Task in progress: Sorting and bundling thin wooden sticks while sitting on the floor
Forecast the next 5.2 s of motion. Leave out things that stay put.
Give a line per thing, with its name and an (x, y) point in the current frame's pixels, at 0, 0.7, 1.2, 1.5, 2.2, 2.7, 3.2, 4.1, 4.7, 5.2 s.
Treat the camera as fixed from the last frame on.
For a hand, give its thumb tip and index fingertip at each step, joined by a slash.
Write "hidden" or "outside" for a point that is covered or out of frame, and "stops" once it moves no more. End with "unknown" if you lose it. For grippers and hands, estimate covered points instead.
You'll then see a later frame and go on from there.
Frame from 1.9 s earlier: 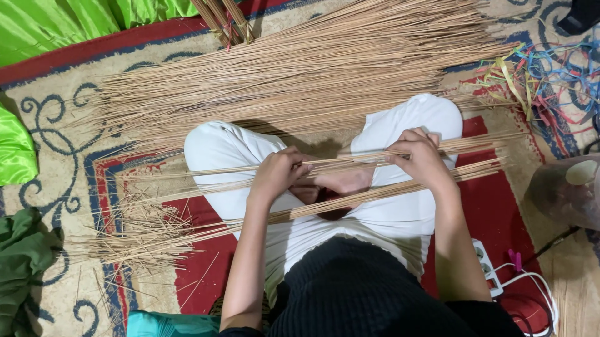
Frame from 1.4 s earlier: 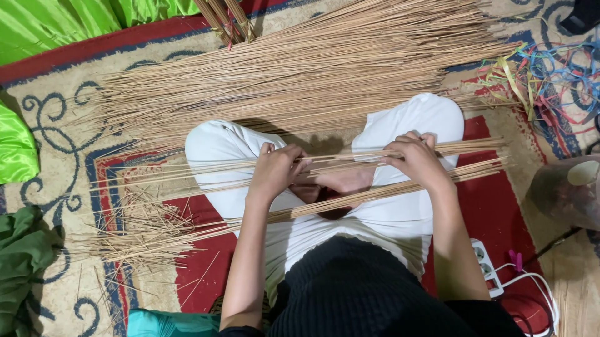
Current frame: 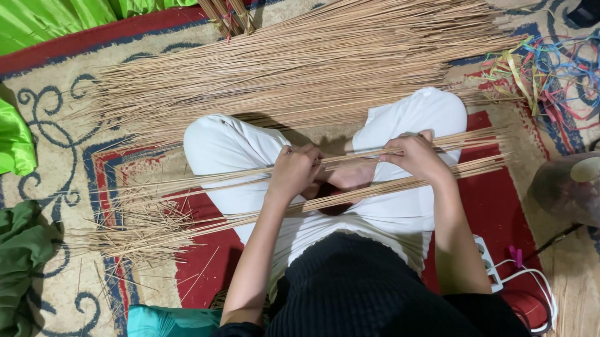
small bunch of thin wooden sticks: (326, 161) (326, 159) (326, 160) (326, 160) (330, 161) (335, 157) (327, 151) stops
left hand: (321, 167)/(319, 160) (317, 164)/(315, 159) (318, 165)/(315, 159) (326, 171)/(319, 162) (338, 168)/(334, 161) (338, 163)/(335, 158) (323, 159)/(320, 152) (326, 155)/(323, 149) (327, 157)/(325, 159) (328, 157)/(326, 160)
right hand: (382, 160)/(384, 156) (386, 156)/(388, 152) (382, 162)/(386, 154) (382, 163)/(384, 158) (382, 163)/(385, 158) (382, 157)/(386, 155) (382, 149)/(383, 147) (383, 146)/(383, 144) (391, 146)/(389, 143) (390, 148)/(388, 143)

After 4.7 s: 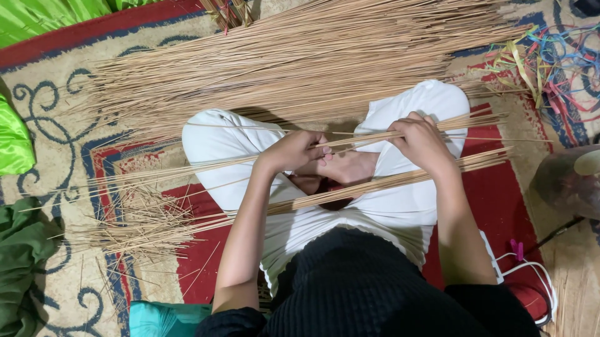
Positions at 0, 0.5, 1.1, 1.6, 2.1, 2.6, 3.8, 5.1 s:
small bunch of thin wooden sticks: (328, 145) (329, 144) (323, 146) (321, 154) stops
single long thin wooden stick: hidden hidden hidden hidden hidden hidden (353, 72) (216, 126)
left hand: (328, 152)/(325, 153) (329, 152)/(327, 154) (306, 154)/(317, 134) (307, 167)/(305, 159) (319, 146)/(319, 126) (303, 111)/(307, 104) (314, 84)/(309, 80) (282, 116)/(302, 117)
right hand: (393, 140)/(391, 137) (392, 141)/(390, 136) (393, 150)/(395, 146) (399, 151)/(392, 145) (375, 113)/(376, 107) (372, 87)/(371, 94) (429, 59)/(439, 53) (459, 107)/(438, 105)

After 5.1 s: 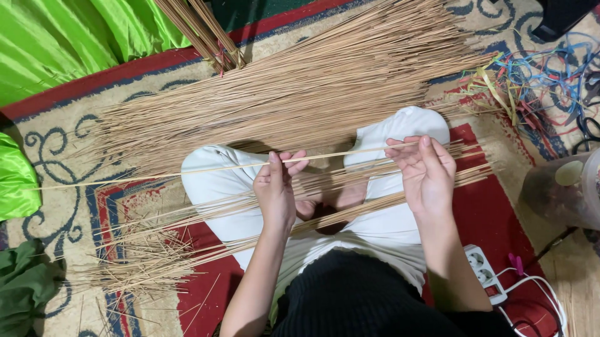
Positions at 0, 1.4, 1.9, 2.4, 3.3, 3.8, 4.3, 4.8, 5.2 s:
single long thin wooden stick: (211, 168) (286, 168) (335, 151) (388, 145) (429, 141) (457, 146) (477, 141) stops
left hand: (271, 155)/(289, 154) (293, 160)/(310, 160) (258, 153)/(271, 146) (267, 153)/(281, 147) (264, 157)/(273, 149) (302, 165)/(311, 153) (283, 164)/(295, 160) (293, 168)/(304, 170) (292, 164)/(298, 162)
right hand: (427, 139)/(409, 138) (395, 148)/(380, 153) (479, 133)/(465, 136) (436, 135)/(428, 136) (443, 137)/(436, 140) (401, 151)/(402, 146) (427, 143)/(430, 146) (428, 144)/(432, 145) (422, 143)/(425, 139)

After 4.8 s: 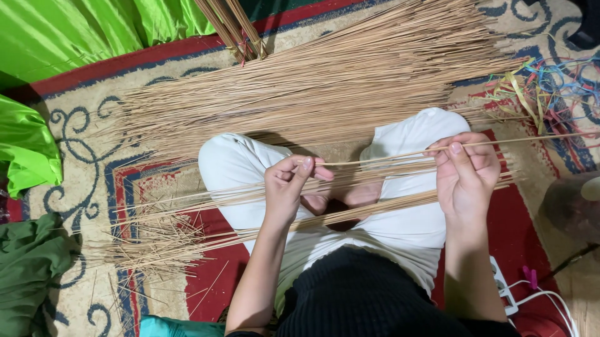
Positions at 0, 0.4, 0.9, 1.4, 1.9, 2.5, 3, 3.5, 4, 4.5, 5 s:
single long thin wooden stick: (506, 141) (508, 142) (499, 140) (454, 146) (439, 152) (385, 157) (372, 156) (342, 159) (297, 162) (247, 153) (206, 155)
left hand: (312, 159)/(322, 162) (311, 156)/(317, 154) (316, 155)/(324, 154) (302, 148)/(312, 153) (315, 152)/(330, 159) (331, 157)/(342, 158) (319, 152)/(331, 155) (322, 154)/(332, 155) (320, 151)/(333, 155) (300, 145)/(311, 146) (292, 143)/(307, 142)
right hand: (452, 145)/(456, 146) (446, 143)/(449, 139) (437, 146)/(437, 138) (425, 144)/(427, 142) (405, 152)/(409, 150) (400, 151)/(407, 148) (403, 148)/(405, 146) (411, 146)/(418, 146) (394, 152)/(398, 151) (441, 140)/(435, 138) (455, 139)/(428, 138)

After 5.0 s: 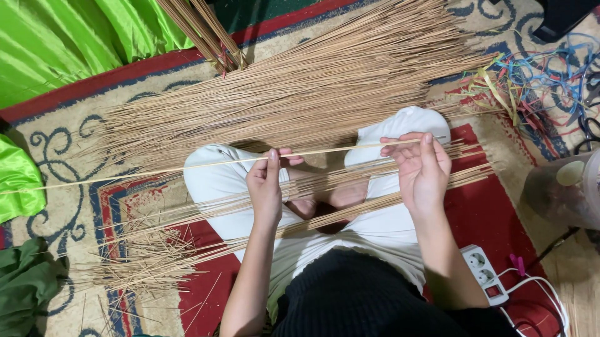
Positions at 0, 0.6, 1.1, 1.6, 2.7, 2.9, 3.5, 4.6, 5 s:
single long thin wooden stick: (187, 168) (192, 169) (228, 168) (262, 172) (365, 149) (382, 150) (425, 138) (474, 136) (472, 132)
left hand: (273, 151)/(288, 149) (292, 155)/(310, 157) (288, 153)/(302, 153) (310, 159)/(318, 157) (285, 155)/(291, 154) (300, 158)/(305, 157) (276, 153)/(283, 154) (305, 164)/(315, 157) (305, 167)/(317, 164)
right hand: (429, 136)/(404, 137) (399, 144)/(375, 147) (418, 133)/(405, 136) (423, 136)/(405, 143) (450, 130)/(441, 136) (423, 136)/(420, 140) (449, 131)/(445, 130) (396, 150)/(393, 147) (394, 150)/(387, 151)

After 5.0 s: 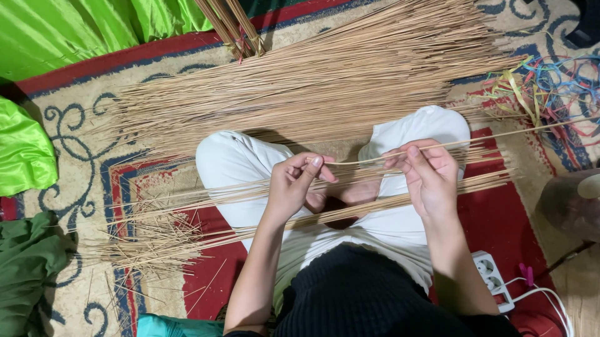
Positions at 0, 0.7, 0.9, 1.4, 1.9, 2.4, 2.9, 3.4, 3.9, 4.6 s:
single long thin wooden stick: (502, 135) (469, 140) (460, 144) (448, 146) (395, 151) (354, 149) (324, 156) (245, 144) (237, 152) (232, 143)
left hand: (322, 160)/(334, 158) (295, 146)/(304, 139) (318, 152)/(329, 147) (305, 146)/(317, 148) (326, 153)/(337, 152) (301, 146)/(313, 152) (320, 151)/(330, 151) (252, 138)/(267, 138) (301, 146)/(314, 146) (281, 141)/(270, 128)
right hand: (414, 148)/(406, 149) (441, 137)/(436, 135) (420, 144)/(416, 143) (418, 144)/(412, 141) (404, 148)/(404, 145) (410, 145)/(408, 140) (399, 145)/(405, 144) (449, 137)/(451, 133) (419, 146)/(410, 137) (437, 135)/(443, 127)

